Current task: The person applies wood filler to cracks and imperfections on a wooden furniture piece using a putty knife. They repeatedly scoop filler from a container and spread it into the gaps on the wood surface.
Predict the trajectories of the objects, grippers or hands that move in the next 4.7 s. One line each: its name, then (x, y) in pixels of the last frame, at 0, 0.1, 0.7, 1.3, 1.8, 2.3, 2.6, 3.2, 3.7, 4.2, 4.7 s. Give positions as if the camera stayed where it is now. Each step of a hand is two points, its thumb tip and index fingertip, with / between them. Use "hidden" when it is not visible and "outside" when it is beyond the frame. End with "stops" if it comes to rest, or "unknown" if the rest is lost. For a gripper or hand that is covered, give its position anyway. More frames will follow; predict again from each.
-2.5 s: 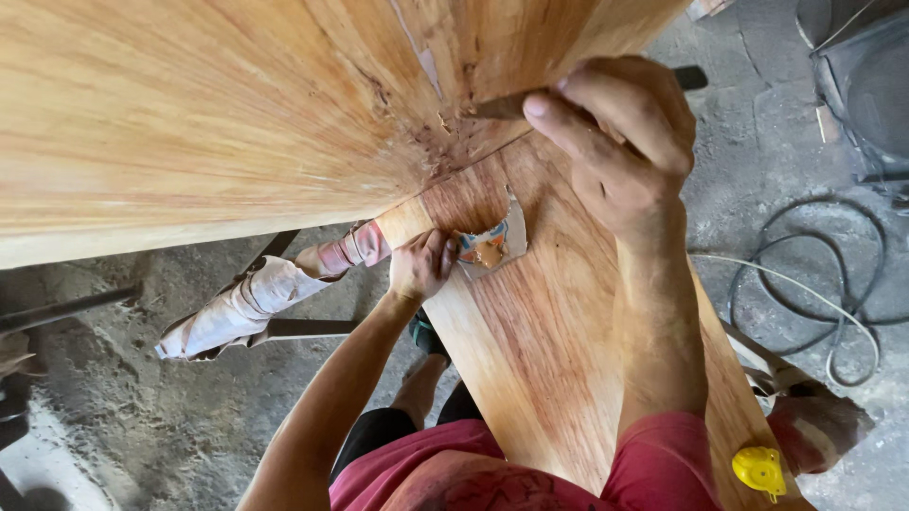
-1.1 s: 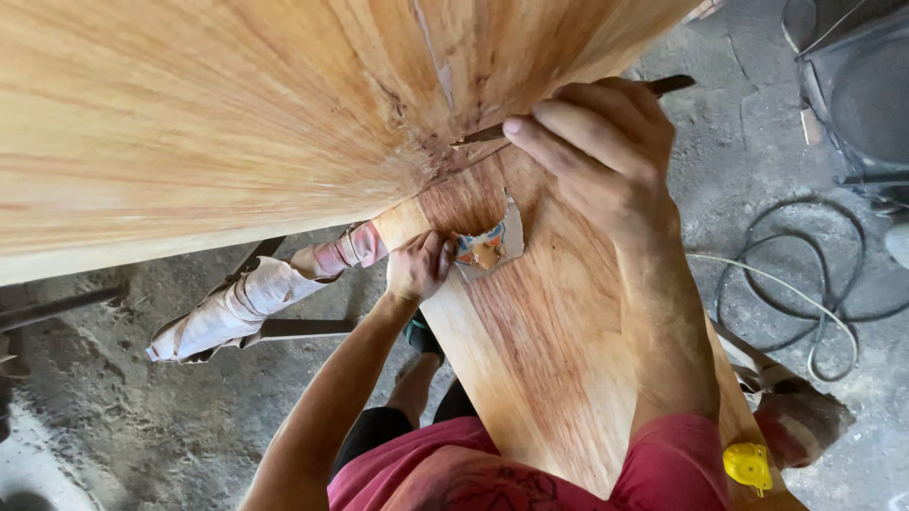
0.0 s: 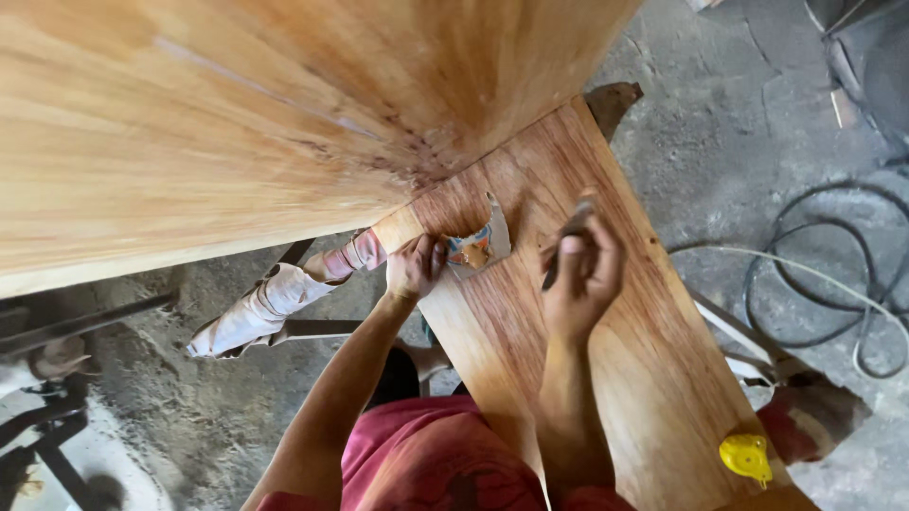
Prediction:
narrow metal putty knife: (571, 231) (550, 250) (516, 388) (479, 399) (477, 397) (527, 258) (494, 198) (507, 187) (503, 192) (502, 198) (505, 183)
cardboard scrap with wood filler: (479, 246) (478, 248) (469, 269) (475, 312) (470, 302) (367, 260) (346, 253) (341, 251) (341, 245) (340, 248) (345, 242)
left hand: (439, 242)/(436, 243) (438, 243)/(435, 245) (419, 272)/(431, 269) (417, 328)/(422, 318) (415, 306)/(422, 304) (340, 275)/(351, 267) (324, 271)/(333, 266) stops
right hand: (571, 242)/(584, 222) (554, 260)/(565, 242) (512, 397)/(520, 388) (481, 418)/(487, 409) (487, 409)/(487, 400) (522, 266)/(534, 251) (488, 213)/(499, 190) (485, 210)/(503, 189) (493, 213)/(506, 183) (482, 225)/(505, 192) (493, 201)/(510, 174)

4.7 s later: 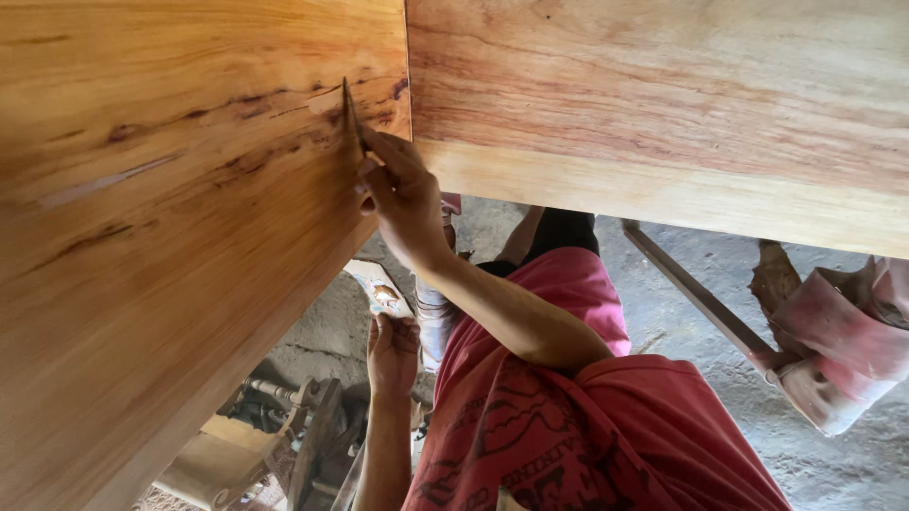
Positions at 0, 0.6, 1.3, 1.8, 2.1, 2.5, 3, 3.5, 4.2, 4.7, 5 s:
narrow metal putty knife: (357, 145) (338, 182) (368, 163) (359, 167) (361, 160) (348, 156) (356, 135) (365, 112) (356, 135) (339, 132) (367, 144)
right hand: (361, 169)/(356, 133) (354, 195)/(343, 161) (373, 163)/(367, 136) (362, 174)/(355, 143) (364, 163)/(355, 141) (357, 161)/(352, 131) (376, 152)/(362, 131) (359, 117)/(347, 119) (372, 146)/(356, 135) (361, 149)/(345, 138) (377, 168)/(370, 131)

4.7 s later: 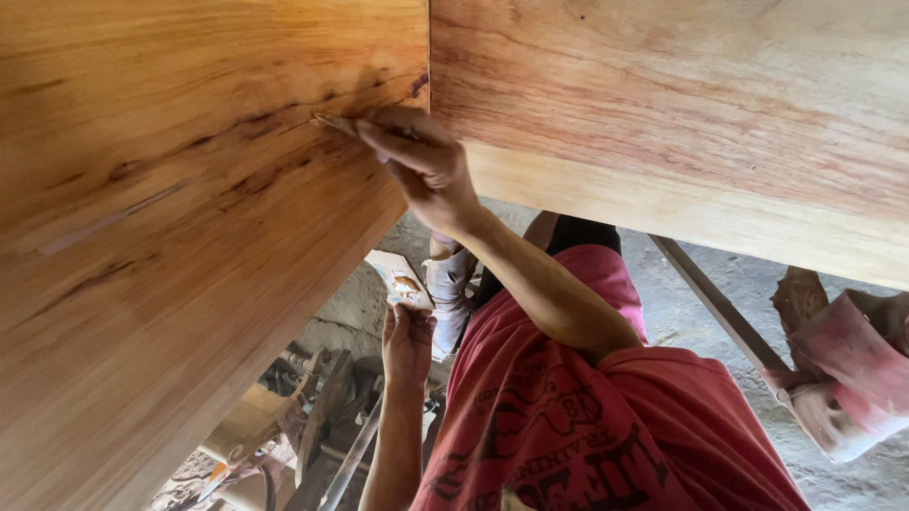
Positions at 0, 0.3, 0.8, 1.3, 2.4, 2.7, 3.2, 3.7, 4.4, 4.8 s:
narrow metal putty knife: (352, 129) (381, 142) (331, 185) (316, 196) (357, 172) (326, 181) (306, 196) (344, 177) (362, 167) (378, 144)
left hand: (397, 308)/(404, 303) (396, 303)/(402, 294) (399, 302)/(406, 285) (397, 302)/(406, 287) (400, 300)/(406, 293) (398, 299)/(407, 284) (404, 299)/(408, 282) (400, 299)/(408, 289) stops
right hand: (375, 146)/(358, 137) (391, 167)/(384, 129) (333, 213)/(334, 163) (322, 227)/(316, 175) (359, 202)/(359, 153) (326, 218)/(328, 160) (316, 239)/(314, 176) (354, 201)/(347, 155) (364, 173)/(362, 132) (380, 150)/(377, 115)

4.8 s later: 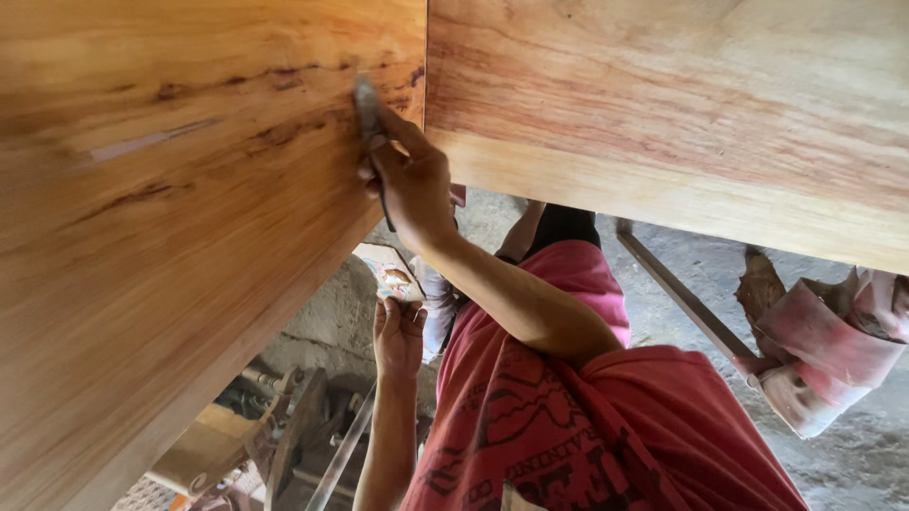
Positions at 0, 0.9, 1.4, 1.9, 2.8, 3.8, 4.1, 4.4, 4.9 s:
narrow metal putty knife: (374, 142) (355, 185) (373, 221) (329, 204) (334, 224) (342, 192) (353, 195) (339, 197) (343, 187)
cardboard scrap with wood filler: (392, 274) (407, 285) (465, 291) (473, 235) (475, 249) (477, 230) stops
left hand: (387, 301)/(393, 294) (397, 299)/(405, 288) (447, 309)/(453, 304) (447, 257)/(442, 254) (451, 249)/(447, 248) stops
right hand: (376, 147)/(373, 115) (356, 163)/(356, 127) (373, 212)/(374, 193) (341, 197)/(320, 203) (350, 224)/(325, 228) (350, 203)/(329, 207) (362, 190)/(330, 216) (351, 197)/(321, 222) (358, 186)/(328, 215)

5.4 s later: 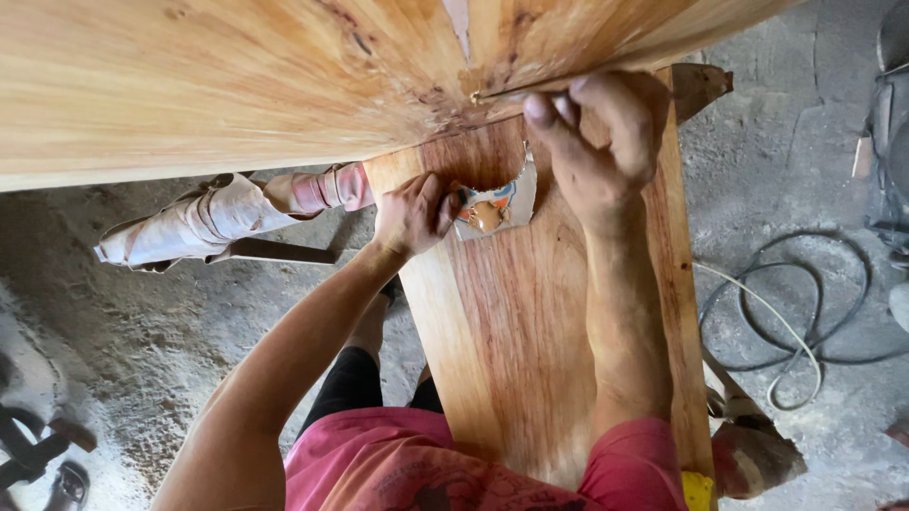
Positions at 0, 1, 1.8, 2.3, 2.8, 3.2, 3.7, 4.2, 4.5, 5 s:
right hand: (538, 112)/(525, 112) (524, 97)/(521, 101) (535, 104)/(529, 105) (552, 105)/(518, 97) (537, 122)/(529, 116) (524, 95)/(545, 74) (525, 108)/(509, 96) (518, 121)/(518, 102) (528, 112)/(504, 106) (565, 88)/(564, 77)

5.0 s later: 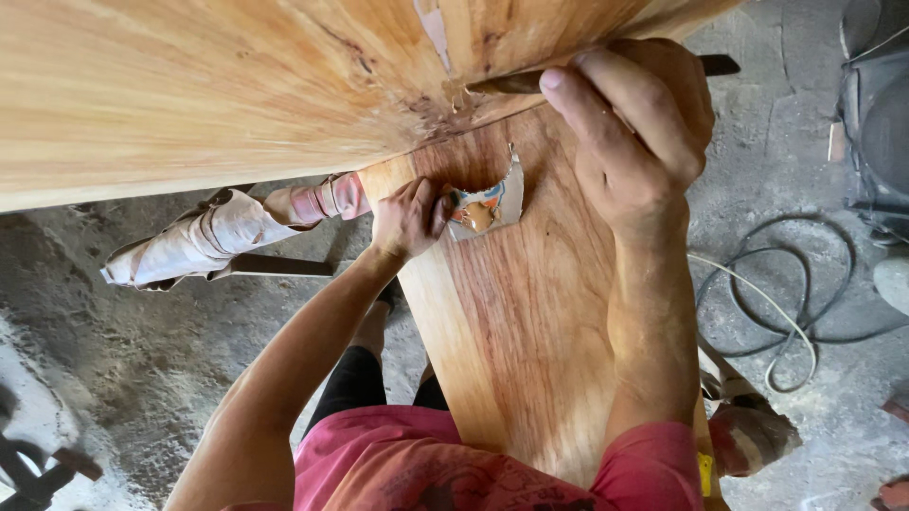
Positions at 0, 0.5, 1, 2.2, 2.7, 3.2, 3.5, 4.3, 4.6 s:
narrow metal putty knife: (547, 81) (560, 96) (544, 109) (539, 111) (554, 121) (540, 142) (519, 119) (568, 123) (575, 123)
right hand: (556, 91)/(552, 83) (585, 99)/(572, 97) (543, 112)/(531, 103) (545, 113)/(539, 104) (563, 124)/(558, 120) (553, 137)/(546, 125) (524, 134)/(516, 132) (526, 128)/(517, 125) (527, 120)/(511, 116)

